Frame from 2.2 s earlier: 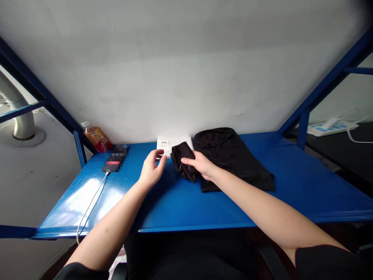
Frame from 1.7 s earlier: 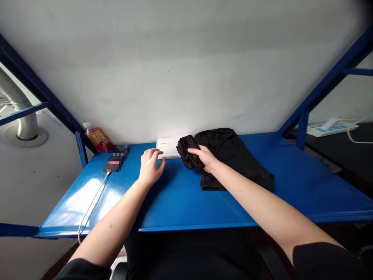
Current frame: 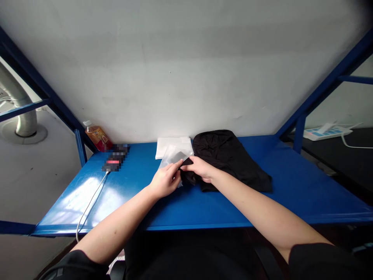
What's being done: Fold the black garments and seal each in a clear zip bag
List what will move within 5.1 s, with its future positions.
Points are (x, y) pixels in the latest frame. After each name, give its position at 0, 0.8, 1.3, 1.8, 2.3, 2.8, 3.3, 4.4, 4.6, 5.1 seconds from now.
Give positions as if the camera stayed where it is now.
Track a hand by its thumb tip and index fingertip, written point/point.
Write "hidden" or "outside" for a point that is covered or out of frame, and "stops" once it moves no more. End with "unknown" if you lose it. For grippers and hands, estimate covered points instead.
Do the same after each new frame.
clear zip bag: (173, 159) (176, 176) (176, 177) (175, 184) (174, 184) (173, 183) (174, 182) (143, 153) stops
left hand: (178, 173)/(184, 161) (181, 172)/(178, 155) (181, 169)/(177, 156) (182, 178)/(183, 167) (181, 178)/(182, 165) (180, 177)/(177, 159) (179, 175)/(170, 160) (151, 156)/(151, 148) (152, 154)/(154, 151) (181, 168)/(174, 148)
right hand: (180, 168)/(181, 164) (180, 177)/(176, 164) (178, 179)/(178, 179) (183, 167)/(183, 163) (183, 169)/(185, 169) (187, 209)/(187, 208) (222, 139)/(227, 132) (233, 150)/(233, 148) (226, 144)/(231, 141) (204, 141)/(213, 138)

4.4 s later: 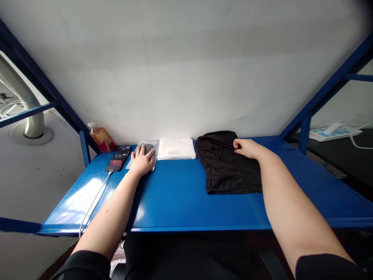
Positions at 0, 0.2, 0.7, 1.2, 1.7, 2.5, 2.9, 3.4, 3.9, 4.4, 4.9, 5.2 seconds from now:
black garment: (229, 164) (230, 163) hidden (189, 175) (190, 171) (185, 168) (185, 175) (185, 174) (186, 164) (186, 164) (183, 164) (182, 167)
left hand: (153, 157)/(153, 149) (155, 155)/(156, 152) (183, 169)/(177, 149) (155, 141)/(156, 138) (196, 196)/(201, 183) (224, 190)/(216, 187) (175, 177)/(176, 181) (176, 161)/(174, 158) (175, 160)/(172, 145) (176, 159)/(161, 136) (175, 158)/(169, 144) (173, 160)/(167, 147)
right hand: (236, 151)/(236, 149) (229, 144)/(234, 142) (206, 140)/(216, 138) (201, 142)/(209, 140) (204, 148)/(203, 146) (201, 146)/(203, 144) (191, 148)/(188, 135) (187, 150)/(190, 152) (186, 154)/(189, 142) (187, 151)/(191, 140) (186, 158)/(187, 146) (185, 163)/(185, 152)

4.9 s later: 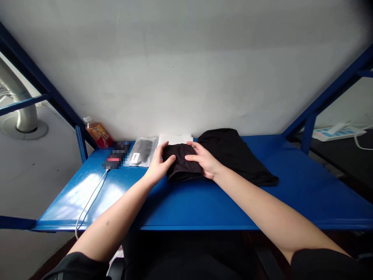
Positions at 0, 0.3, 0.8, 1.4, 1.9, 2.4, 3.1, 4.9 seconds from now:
black garment: (182, 163) (181, 165) (179, 173) (181, 177) (179, 169) (189, 154) (192, 153) (181, 161)
clear zip bag: hidden hidden (176, 145) (176, 145) (176, 145) (176, 145) (171, 144) (181, 162)
left hand: (174, 156)/(168, 142) (172, 158)/(165, 145) (180, 190)/(178, 158) (178, 189)/(179, 164) (174, 162)/(174, 153) (162, 152)/(164, 150) (165, 155)/(166, 154) (186, 171)/(189, 164)
right hand: (185, 157)/(186, 143) (184, 161)/(185, 150) (180, 187)/(177, 158) (184, 190)/(179, 167) (178, 179)/(176, 162) (188, 150)/(186, 149) (190, 148)/(189, 148) (178, 167)/(176, 164)

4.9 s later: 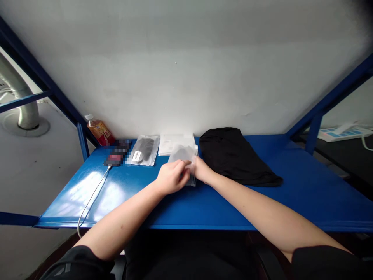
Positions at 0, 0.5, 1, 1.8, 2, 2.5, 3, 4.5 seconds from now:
clear zip bag: (183, 161) (181, 166) (179, 170) (178, 178) (178, 178) (178, 178) (179, 180) (151, 148)
black garment: (236, 157) (236, 157) (236, 157) (236, 157) (236, 157) (236, 157) (236, 157) (228, 156)
left hand: (188, 170)/(191, 163) (188, 168)/(183, 150) (186, 173)/(183, 155) (187, 176)/(187, 162) (186, 174)/(186, 161) (185, 174)/(187, 162) (188, 175)/(174, 160) (162, 154)/(161, 146)
right hand: (179, 166)/(178, 162) (176, 174)/(171, 157) (193, 160)/(191, 163) (187, 169)/(190, 168) (192, 180)/(193, 182) (191, 163)/(187, 164) (196, 154)/(195, 155) (228, 141)/(236, 137)

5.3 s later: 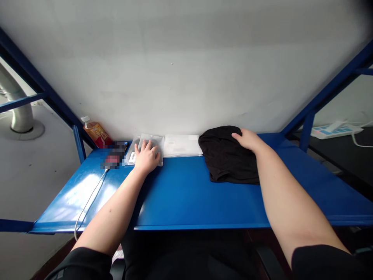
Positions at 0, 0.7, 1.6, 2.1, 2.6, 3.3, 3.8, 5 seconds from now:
black garment: (230, 155) (206, 152) (182, 172) (183, 169) (175, 174) (186, 163) (184, 164) (184, 171)
left hand: (159, 153)/(158, 149) (185, 171)/(185, 154) (199, 191)/(204, 180) (186, 189)/(186, 194) (171, 167)/(163, 172) (171, 156)/(170, 142) (174, 155)/(167, 139) (179, 177)/(184, 170)
right hand: (233, 134)/(235, 133) (228, 125)/(216, 117) (183, 156)/(183, 151) (200, 138)/(199, 131) (180, 159)/(187, 160) (192, 148)/(193, 141) (185, 160)/(186, 140) (191, 176)/(191, 171)

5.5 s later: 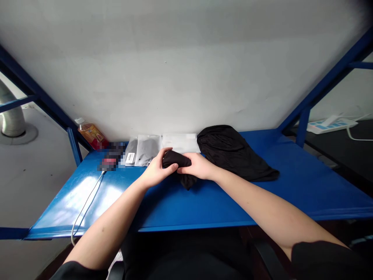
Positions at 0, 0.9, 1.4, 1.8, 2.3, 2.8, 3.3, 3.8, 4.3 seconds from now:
black garment: (180, 164) (194, 149) (188, 154) (184, 169) (183, 161) (179, 160) (177, 162) hidden hidden
clear zip bag: (180, 143) (180, 143) (166, 149) (169, 151) (172, 148) (173, 159) (173, 164) (175, 166) (174, 178)
left hand: (177, 165)/(174, 152) (153, 161)/(154, 153) (168, 160)/(168, 161) (165, 154)/(164, 158) (174, 162)/(174, 160) (187, 172)/(189, 165) (184, 170)/(179, 150) (186, 170)/(179, 153) (180, 176)/(182, 163)
right hand: (178, 172)/(180, 167) (192, 144)/(191, 145) (186, 151)/(185, 152) (180, 167)/(174, 158) (178, 162)/(178, 150) (179, 169)/(180, 157) (176, 161)/(174, 157) (178, 173)/(174, 169) (190, 155)/(187, 156)

